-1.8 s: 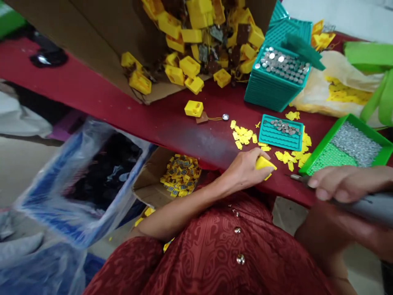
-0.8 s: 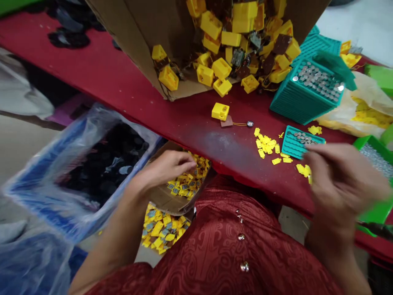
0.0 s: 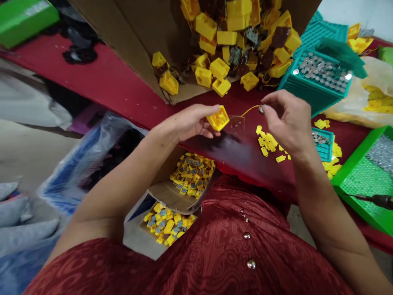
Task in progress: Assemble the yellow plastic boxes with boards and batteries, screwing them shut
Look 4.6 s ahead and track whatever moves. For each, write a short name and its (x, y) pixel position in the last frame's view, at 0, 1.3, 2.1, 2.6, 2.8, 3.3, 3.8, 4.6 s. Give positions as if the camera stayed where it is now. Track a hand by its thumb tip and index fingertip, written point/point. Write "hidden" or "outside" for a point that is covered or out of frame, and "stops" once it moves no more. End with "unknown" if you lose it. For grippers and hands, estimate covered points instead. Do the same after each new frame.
yellow plastic box: (218, 118) (253, 174) (264, 173) (273, 175) (273, 175) (271, 175) (267, 169) (268, 178)
small circuit board: (236, 125) (258, 157) (268, 157) (278, 159) (279, 160) (278, 162) (279, 157) (293, 165)
small round wired buzzer: (262, 109) (277, 171) (289, 173) (278, 178) (278, 177) (277, 178) hidden hidden
left hand: (224, 109)/(224, 121) (259, 166)/(258, 171) (264, 163)/(268, 162) (280, 176)/(276, 164) (280, 174)/(279, 166) (274, 169)/(276, 164) (288, 173)/(272, 159) (292, 190)/(274, 172)
right hand: (261, 108)/(256, 105) (279, 167)/(274, 167) (287, 173)/(284, 172) (278, 178)/(274, 177) (280, 179)/(273, 179) (283, 180)/(272, 182) (296, 178)/(293, 170) (294, 168)/(298, 167)

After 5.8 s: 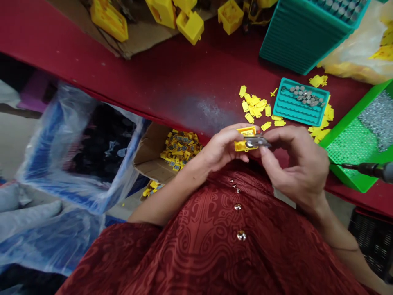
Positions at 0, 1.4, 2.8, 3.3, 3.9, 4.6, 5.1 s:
yellow plastic box: (246, 138) (255, 148) (256, 144) (257, 144) (268, 146) (277, 144) (292, 152)
small circuit board: (256, 143) (255, 153) (257, 145) (257, 144) (267, 147) (276, 144) (292, 152)
grey electric screwdriver: (381, 171) (381, 171) (381, 171) (381, 171) (381, 171) (381, 171) outside
left hand: (250, 138)/(257, 131) (254, 153)/(264, 136) (264, 148)/(263, 128) (260, 144)/(262, 126) (273, 150)/(273, 131) (282, 147)/(280, 131) (304, 156)/(294, 141)
right hand: (262, 147)/(262, 145) (265, 150)/(257, 155) (268, 144)/(258, 143) (269, 144)/(263, 143) (275, 144)/(276, 141) unknown

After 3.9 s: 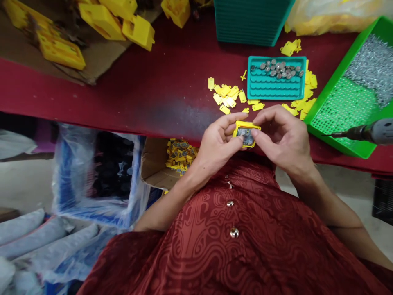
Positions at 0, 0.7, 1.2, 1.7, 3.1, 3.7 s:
yellow plastic box: (246, 134) (256, 129) (273, 134) (283, 138) (288, 132) (289, 133)
small circuit board: (246, 136) (256, 130) (273, 135) (283, 139) (287, 133) (289, 134)
grey electric screwdriver: (376, 132) (376, 132) outside outside outside outside
left hand: (250, 138)/(249, 117) (260, 132)/(258, 115) (284, 136)/(275, 121) (297, 142)/(283, 127) (306, 140)/(289, 121) (308, 141)/(289, 122)

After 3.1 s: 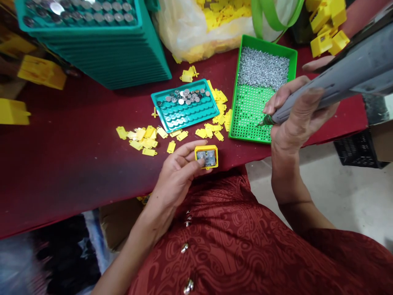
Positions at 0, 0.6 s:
grey electric screwdriver: (338, 82) (338, 90)
right hand: (317, 89)/(309, 68) (340, 86)/(318, 72)

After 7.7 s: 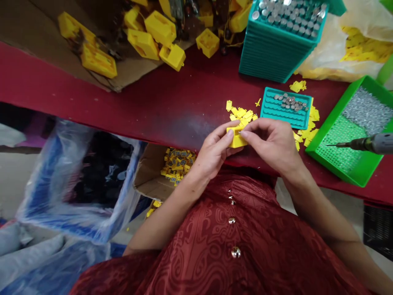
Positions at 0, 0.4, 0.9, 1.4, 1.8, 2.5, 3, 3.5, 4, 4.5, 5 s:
yellow plastic box: (237, 136) (238, 139) (242, 140) (237, 143) (233, 137) (242, 134) (245, 134) (254, 145) (256, 146) (243, 140) (240, 141)
silver button batteries: (241, 132) (254, 134) (246, 136) hidden hidden (239, 131) (246, 137) (252, 142) (253, 141) (239, 136) (236, 137)
silver button battery: hidden hidden hidden hidden hidden (244, 132) (247, 135) (257, 142) (257, 142) (243, 136) (240, 137)
left hand: (239, 130)/(240, 124) (241, 132)/(241, 127) (248, 135)/(246, 127) (243, 136)/(240, 130) (237, 132)/(235, 127) (248, 136)/(243, 124) (251, 141)/(246, 124) (263, 149)/(255, 135) (261, 143)/(259, 136) (248, 139)/(247, 133) (244, 139)/(244, 133)
right hand: (241, 134)/(239, 137) (251, 130)/(243, 131) (244, 139)/(246, 135) (280, 106)/(282, 110) (273, 99)/(272, 98) (246, 132)/(244, 136) (251, 135)/(253, 142) (253, 143)/(267, 138) (267, 142)/(266, 145) (272, 129)/(267, 131) (270, 134)/(266, 138)

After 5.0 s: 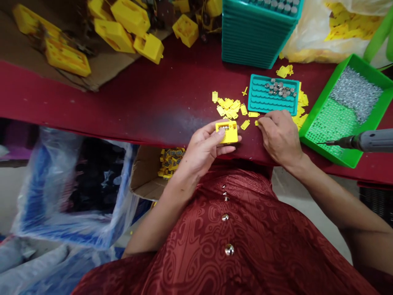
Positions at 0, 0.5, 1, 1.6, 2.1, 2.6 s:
yellow plastic box: (227, 132) (233, 131) (240, 130) hidden hidden (244, 134)
small yellow battery cover: (257, 123) (261, 122) (243, 129) (246, 131) (244, 131) (244, 128)
left hand: (231, 129)/(232, 123) (238, 131)/(233, 120) (250, 135)/(240, 117) unknown
right hand: (260, 123)/(256, 128) (261, 121)/(254, 117) (244, 129)/(245, 129) (247, 132)/(252, 132) (241, 131)/(249, 130) (247, 130)/(249, 133)

